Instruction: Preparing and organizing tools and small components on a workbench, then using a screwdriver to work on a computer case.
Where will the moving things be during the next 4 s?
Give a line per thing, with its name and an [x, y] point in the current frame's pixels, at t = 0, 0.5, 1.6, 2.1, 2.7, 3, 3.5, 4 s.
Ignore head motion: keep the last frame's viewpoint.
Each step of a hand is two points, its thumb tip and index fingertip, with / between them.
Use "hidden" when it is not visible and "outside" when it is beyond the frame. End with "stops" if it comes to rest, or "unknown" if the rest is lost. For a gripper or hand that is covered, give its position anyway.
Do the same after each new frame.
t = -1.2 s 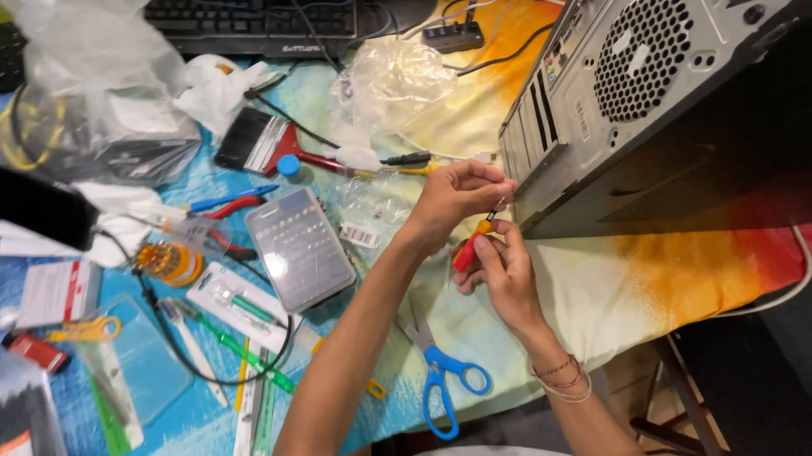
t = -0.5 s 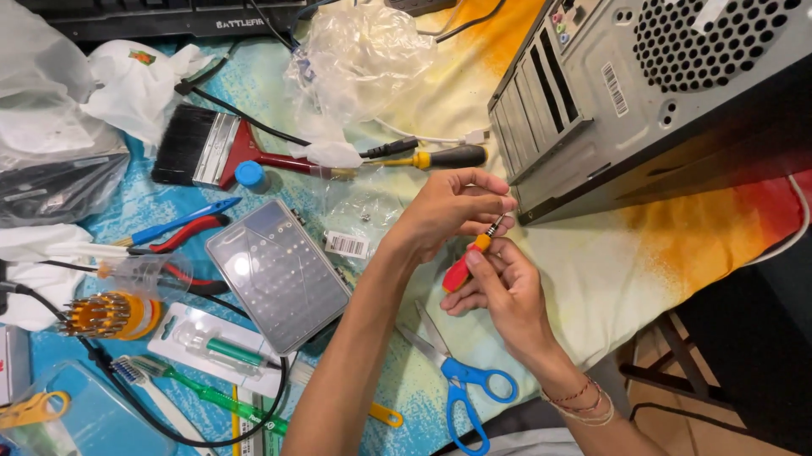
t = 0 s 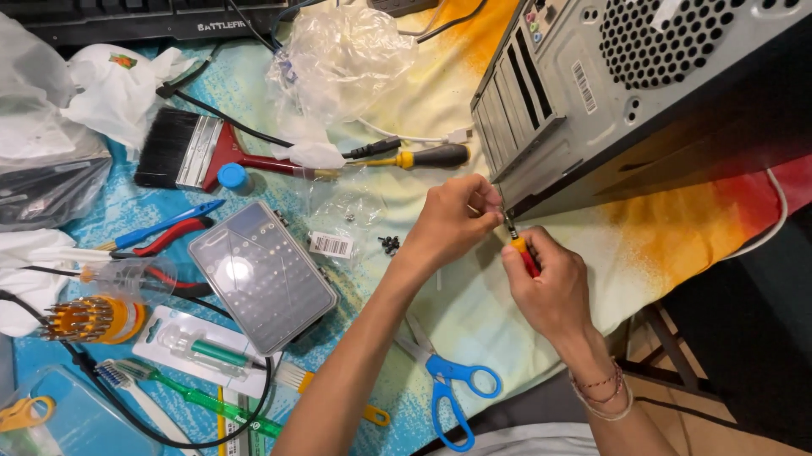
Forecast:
small red and yellow screwdriver: [521, 248] [501, 269] stops
left hand: [496, 217]/[496, 203] [513, 227]/[514, 210] [544, 253]/[546, 230] [567, 229]/[538, 210] [578, 231]/[563, 216] [553, 253]/[521, 200] [533, 251]/[536, 207] [479, 249]/[482, 237]
right hand: [510, 249]/[515, 259] [673, 215]/[662, 211] [791, 186]/outside [780, 185]/outside [784, 180]/outside [781, 180]/outside [776, 186]/[808, 187] [576, 258]/[578, 251]

